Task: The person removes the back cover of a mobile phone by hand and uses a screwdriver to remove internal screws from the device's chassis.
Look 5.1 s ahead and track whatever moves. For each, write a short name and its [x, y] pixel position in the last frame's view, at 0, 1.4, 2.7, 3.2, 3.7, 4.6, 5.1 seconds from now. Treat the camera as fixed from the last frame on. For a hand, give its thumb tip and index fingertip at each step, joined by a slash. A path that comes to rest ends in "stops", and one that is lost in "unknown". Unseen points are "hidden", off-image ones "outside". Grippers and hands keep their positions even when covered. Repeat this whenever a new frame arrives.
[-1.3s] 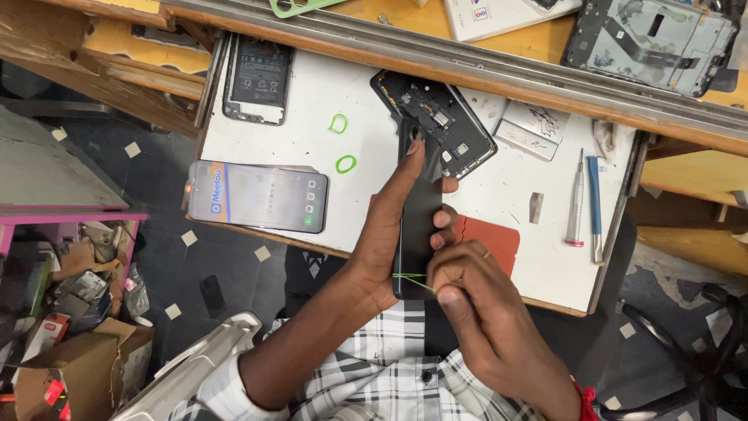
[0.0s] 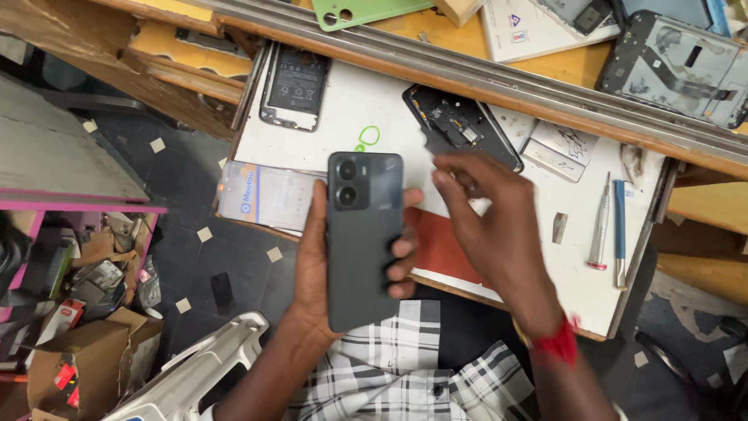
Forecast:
dark phone body with white battery: [363, 241] [459, 258] [452, 245] [444, 243] [453, 248] [456, 255] [443, 255]
black phone back cover: [365, 240] [456, 258] [454, 243] [451, 241] [462, 232] [611, 216] [556, 238]
left hand: [310, 184]/[419, 195] [421, 212]/[493, 226] [419, 175]/[477, 210] [409, 175]/[464, 202] [420, 173]/[480, 215] [414, 183]/[508, 213] [393, 184]/[493, 216]
right hand: [436, 172]/[435, 154] [428, 322]/[502, 251] [454, 328]/[487, 296] [464, 321]/[482, 324] [479, 321]/[485, 312] [675, 265]/[701, 258] [615, 289]/[623, 268]

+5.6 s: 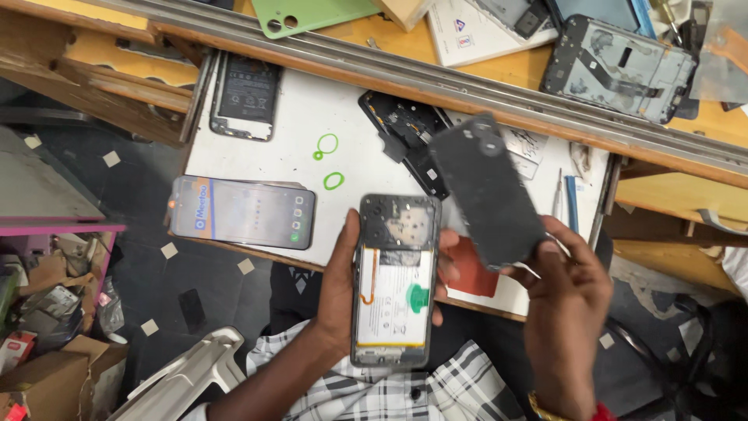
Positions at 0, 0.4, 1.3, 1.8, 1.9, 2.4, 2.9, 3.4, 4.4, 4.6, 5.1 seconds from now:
dark phone body with white battery: [395, 280] [395, 304] [364, 280] [372, 285] [372, 283] [366, 285] [363, 289] [368, 286] [433, 256] stops
black phone back cover: [487, 191] [373, 167] [483, 237] [540, 218] [537, 215] [506, 203] [457, 195] stops
silver screwdriver with red cap: [559, 205] [559, 205] [559, 205] [559, 205] [559, 205] [559, 205] [559, 205] [559, 205] [559, 205] [559, 205] [628, 247]
black phone housing with flex cables: [411, 141] [411, 141] [411, 141] [411, 141] [411, 141] [407, 130] [370, 122] stops
left hand: [345, 211]/[453, 237] [346, 231]/[449, 255] [306, 216]/[406, 228] [318, 220]/[416, 233] [317, 218]/[413, 233] [310, 220]/[407, 234] [307, 227]/[404, 238] [315, 224]/[408, 238] [386, 239]/[387, 214] [386, 239]/[380, 215] [457, 315]/[473, 241]
right hand: [549, 247]/[543, 223] [428, 202]/[421, 182] [549, 220]/[539, 212] [614, 210]/[608, 198] [613, 208]/[607, 197] [579, 191]/[573, 180] [530, 181]/[523, 171] [536, 187]/[536, 179] [478, 311]/[491, 242] [534, 257]/[555, 234] [647, 276]/[658, 266]

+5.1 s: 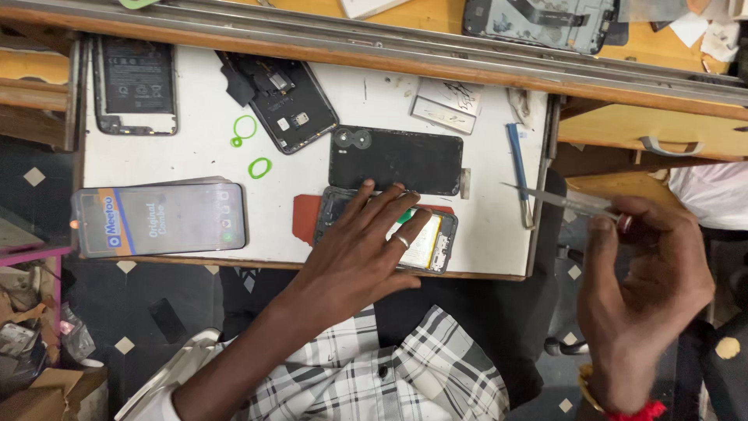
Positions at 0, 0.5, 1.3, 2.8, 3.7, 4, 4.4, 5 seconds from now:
silver screwdriver with red cap: [567, 202] [509, 219] [490, 211] [495, 203] [494, 217] [497, 217] [504, 210] [517, 233]
left hand: [419, 288]/[423, 209] [420, 271]/[413, 205] [421, 272]/[411, 218] [421, 273]/[411, 218] [423, 272]/[411, 218] [424, 272]/[410, 219] [427, 235]/[418, 195] [416, 182]/[413, 175]
right hand: [599, 218]/[609, 206] [536, 230]/[534, 210] [507, 212]/[522, 200] [484, 215]/[505, 193] [485, 222]/[495, 200] [484, 208]/[508, 191] [488, 199]/[525, 179] [500, 223]/[531, 209]

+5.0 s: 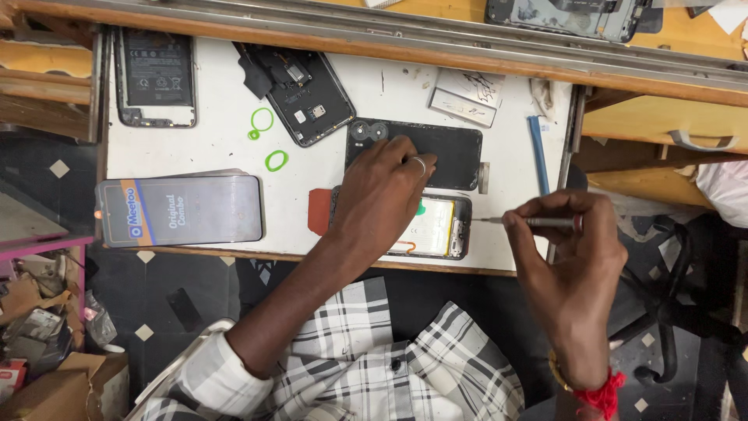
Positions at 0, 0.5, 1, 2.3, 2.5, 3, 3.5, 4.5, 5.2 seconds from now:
silver screwdriver with red cap: [532, 221] [528, 229] [520, 230] [510, 224] [511, 223] [511, 223] [514, 222] stops
left hand: [430, 171]/[426, 165] [425, 167]/[427, 152] [427, 167]/[425, 144] [439, 260]/[422, 195] [438, 260]/[421, 197] [439, 260]/[421, 197] [439, 262]/[424, 195] [452, 248]/[442, 199] [452, 247]/[443, 198]
right hand: [514, 214]/[547, 200] [509, 221]/[543, 213] [503, 226]/[529, 215] [500, 246]/[507, 217] [500, 232]/[512, 213] [505, 239]/[502, 223] [496, 220]/[517, 201] [502, 230]/[522, 212] [500, 229]/[523, 210]

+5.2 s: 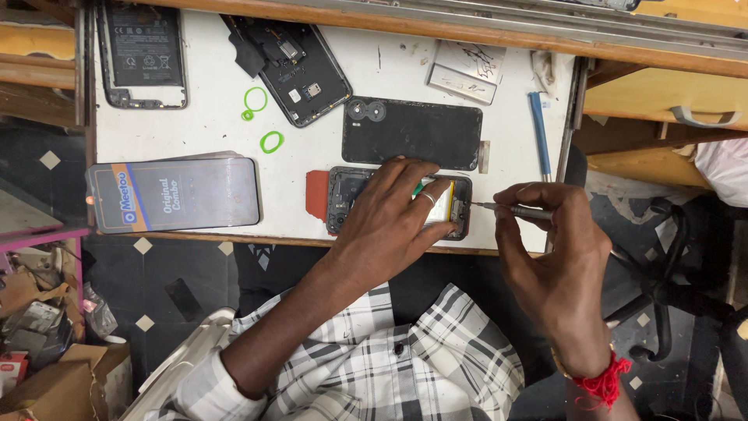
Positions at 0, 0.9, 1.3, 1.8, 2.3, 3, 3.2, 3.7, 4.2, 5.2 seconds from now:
silver screwdriver with red cap: [519, 210] [510, 203] [513, 201] [516, 206] [583, 212] [596, 221] [599, 225] [595, 226] [587, 223] [523, 237]
left hand: [453, 232]/[442, 182] [449, 227]/[440, 182] [452, 228]/[441, 180] [465, 224]/[458, 187] [454, 206]/[456, 196] [466, 206]/[469, 189] [466, 209]/[459, 195] [465, 206]/[458, 197] [447, 127]/[437, 117] [433, 241]/[429, 194]
right hand: [502, 213]/[526, 193] [493, 208]/[502, 199] [493, 206]/[498, 185] [509, 216]/[516, 200] [573, 208]/[603, 210] [583, 214]/[627, 218] [586, 215]/[626, 226] [583, 219]/[623, 228] [575, 218]/[619, 219] [508, 231]/[529, 227]

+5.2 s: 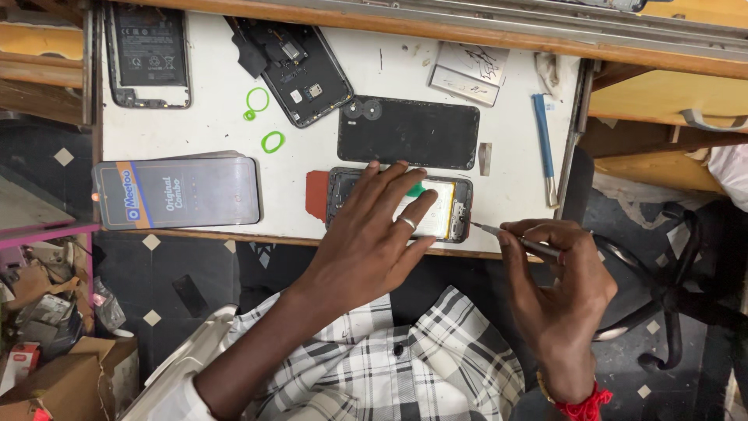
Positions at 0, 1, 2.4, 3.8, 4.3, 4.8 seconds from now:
silver screwdriver with red cap: [522, 241] [509, 228] [518, 219] [545, 230] [540, 248] [526, 251]
left hand: [432, 243]/[428, 196] [431, 245]/[425, 182] [433, 244]/[426, 186] [455, 234]/[456, 222] [444, 206]/[458, 184] [406, 135]/[413, 123]
right hand: [507, 235]/[528, 231] [489, 240]/[489, 237] [491, 227]/[507, 199] [535, 230]/[555, 216] [536, 239]/[553, 228] [508, 252]/[523, 235]

